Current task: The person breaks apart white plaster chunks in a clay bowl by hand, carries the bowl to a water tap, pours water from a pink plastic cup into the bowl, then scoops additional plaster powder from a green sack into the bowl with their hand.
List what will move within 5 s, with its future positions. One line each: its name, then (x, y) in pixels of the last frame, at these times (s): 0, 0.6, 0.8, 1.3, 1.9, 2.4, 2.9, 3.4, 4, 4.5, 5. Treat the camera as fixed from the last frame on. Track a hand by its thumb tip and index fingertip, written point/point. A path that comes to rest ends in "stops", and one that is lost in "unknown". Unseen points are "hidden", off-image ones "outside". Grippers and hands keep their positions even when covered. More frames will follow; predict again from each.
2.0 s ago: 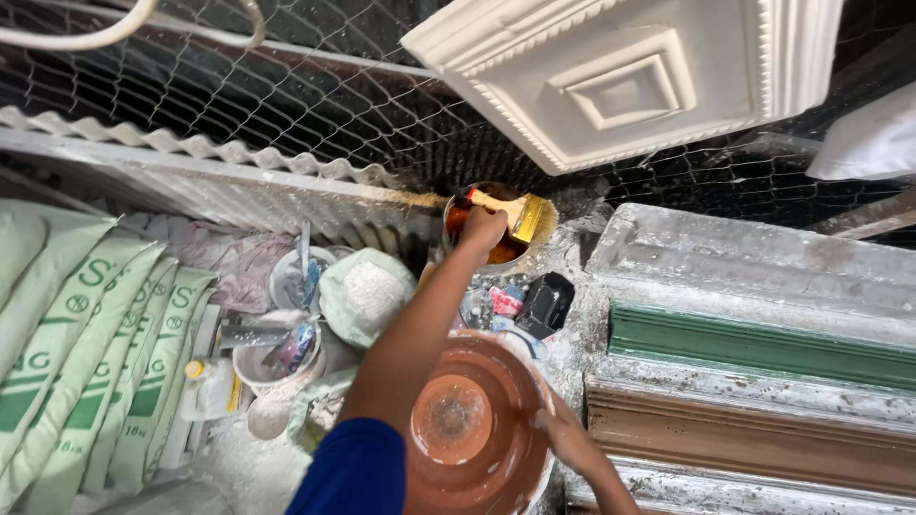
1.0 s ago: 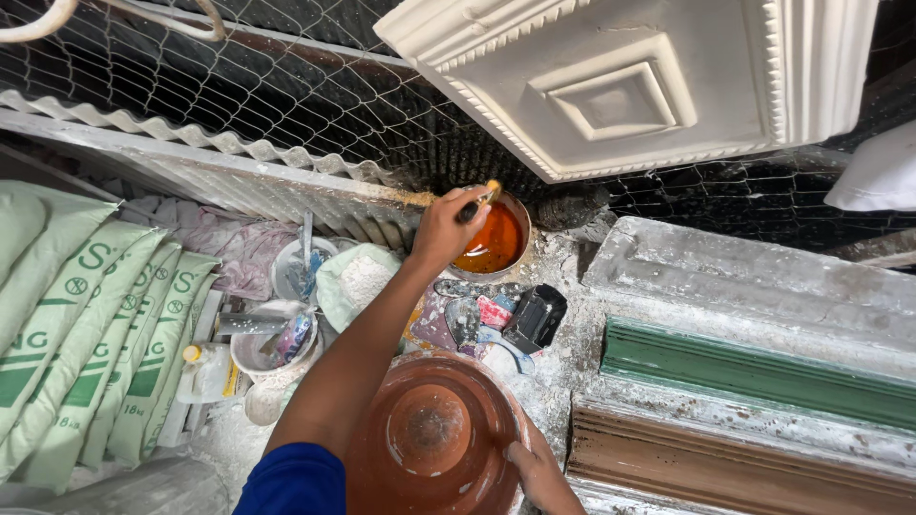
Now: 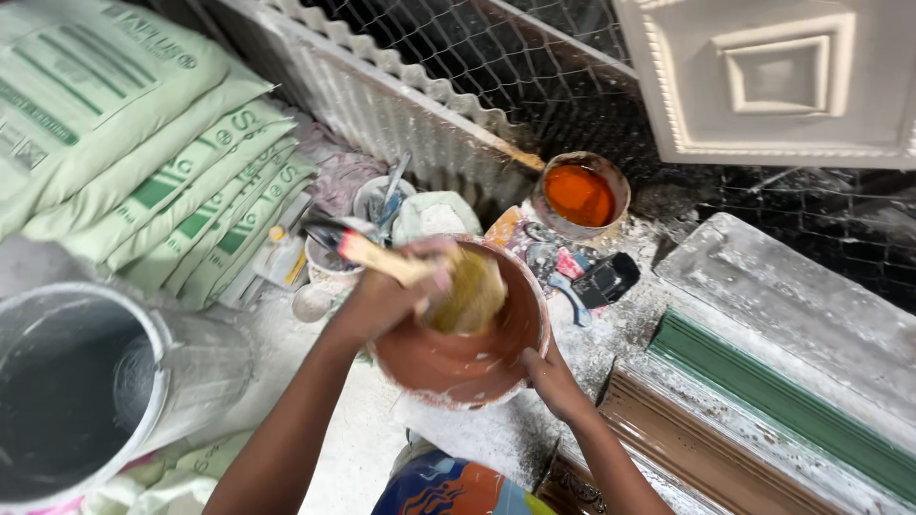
terracotta-colored bowl: (461, 329) (454, 331) (449, 329) (457, 333) (445, 329) (447, 326) (446, 330) (447, 333) (461, 336) (449, 340) (462, 374)
wooden-handled paintbrush: (408, 270) (430, 324) (436, 339) (449, 370) (424, 349) (444, 388) hidden hidden hidden hidden (471, 364)
left hand: (445, 279)/(448, 250) (453, 323)/(446, 313) (455, 351)/(447, 342) (479, 377)/(464, 375) (441, 348)/(441, 344) (451, 374)/(445, 363) (459, 332)/(433, 307) (462, 387)/(463, 375) (462, 360)/(461, 335) (430, 361)/(434, 349) (481, 372)/(486, 337)
right hand: (528, 354)/(536, 321) (506, 394)/(513, 340) (501, 393)/(511, 340) (511, 390)/(531, 332) (493, 391)/(518, 334) (482, 406)/(489, 360) (482, 402)/(518, 339) (490, 403)/(520, 344) (524, 392)/(530, 322) (503, 409)/(528, 348) (504, 359)/(527, 319)

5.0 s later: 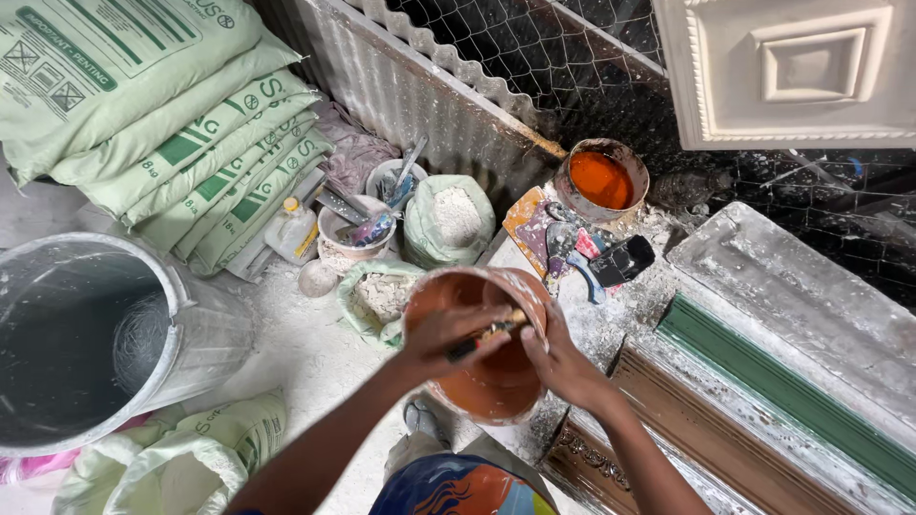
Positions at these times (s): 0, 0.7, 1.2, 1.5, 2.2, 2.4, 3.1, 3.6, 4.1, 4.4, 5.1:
terracotta-colored bowl: (479, 343) (475, 327) (476, 329) (472, 324) (470, 311) (459, 295) (459, 324) (467, 327) (480, 327) (492, 326) (500, 336)
wooden-handled paintbrush: (490, 333) (491, 333) (475, 341) (478, 335) (456, 303) (486, 372) (457, 328) (490, 375) (454, 326) (449, 286) (438, 200)
left hand: (499, 342)/(505, 309) (515, 336)/(505, 338) (475, 341)/(505, 335) (480, 324)/(489, 313) (453, 281)/(459, 268) (474, 336)/(495, 327) (507, 333)/(500, 320) (500, 342)/(514, 321) (499, 364)/(497, 331) (433, 325)/(426, 311) (462, 208)/(468, 205)
right hand: (522, 330)/(543, 296) (516, 275)/(506, 262) (490, 270)/(480, 261) (486, 263)/(476, 256) (486, 242)/(477, 240) (488, 232)/(485, 233) (487, 269)/(476, 267) (477, 300)/(467, 284) (493, 308)/(480, 308) (524, 281)/(507, 269) (580, 342)/(580, 331)

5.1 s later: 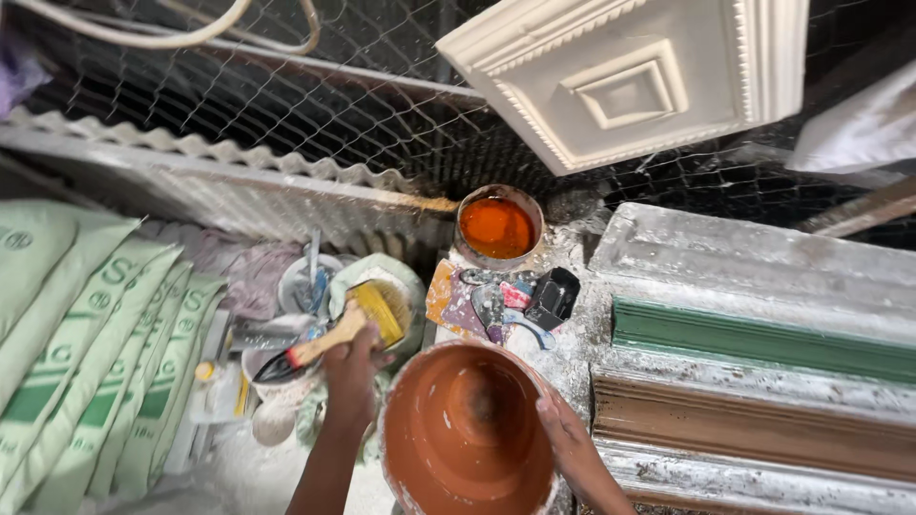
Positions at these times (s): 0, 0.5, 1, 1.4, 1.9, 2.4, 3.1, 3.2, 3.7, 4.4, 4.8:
terracotta-colored bowl: (468, 429) (501, 440) (511, 448) (455, 463) (491, 503) outside outside outside outside outside outside
wooden-handled paintbrush: (341, 332) (518, 219) (528, 216) (528, 216) (528, 216) (528, 216) hidden hidden hidden hidden hidden
left hand: (369, 327)/(374, 317) (541, 222)/(542, 221) (498, 307)/(504, 302) (411, 399)/(413, 384) (451, 426)/(457, 411) outside outside outside outside outside outside
right hand: (544, 400)/(540, 379) (602, 467)/(585, 442) (613, 464)/(596, 442) (551, 441)/(535, 419) outside/(573, 502) outside outside outside outside outside outside

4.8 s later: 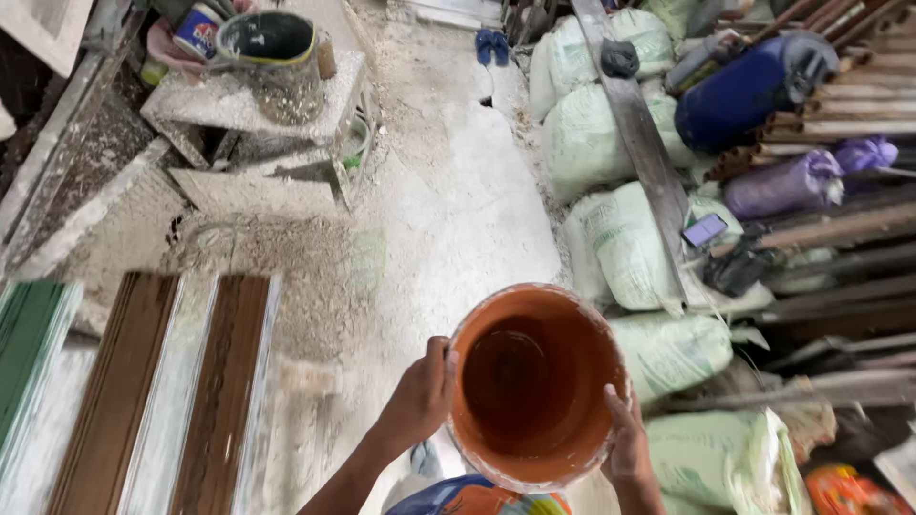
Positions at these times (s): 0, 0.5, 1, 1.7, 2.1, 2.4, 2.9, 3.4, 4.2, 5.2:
terracotta-colored bowl: (534, 388) (529, 153) (510, 7) outside outside outside outside outside outside (391, 55)
left hand: (454, 357)/(447, 355) (469, 145)/(453, 147) (463, 0)/(455, 10) outside outside outside outside outside outside (389, 41)/(402, 50)
right hand: (611, 390)/(602, 360) (583, 142)/(575, 139) outside outside outside outside outside outside outside (369, 12)/(363, 26)

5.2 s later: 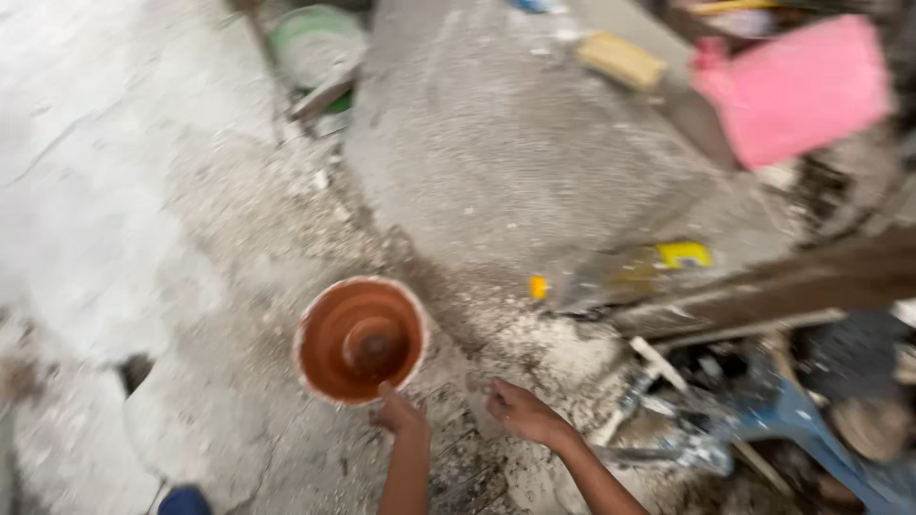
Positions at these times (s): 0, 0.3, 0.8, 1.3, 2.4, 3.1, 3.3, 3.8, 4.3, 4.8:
pink plastic cup with handle: (799, 92) (799, 92) (790, 66) (557, 396) (597, 388) (579, 384) (581, 384) (582, 381) (583, 382) (565, 376)
metal tap handle: hidden (693, 427) (693, 427) (668, 393) (685, 406) (693, 409) stops
left hand: (381, 369)/(358, 395) (492, 196)/(478, 165) (624, 134)/(662, 97) (523, 432)/(517, 432) (565, 426)/(552, 433) (554, 421)/(541, 428) (554, 421)/(543, 431) (556, 419)/(544, 432) (554, 415)/(546, 431) (542, 410)/(534, 426)
right hand: (462, 386)/(470, 364) (632, 482)/(606, 442) (658, 471)/(661, 438) (659, 398)/(666, 374) (674, 406)/(671, 385) (691, 415)/(681, 385) (693, 419)/(680, 390) stops

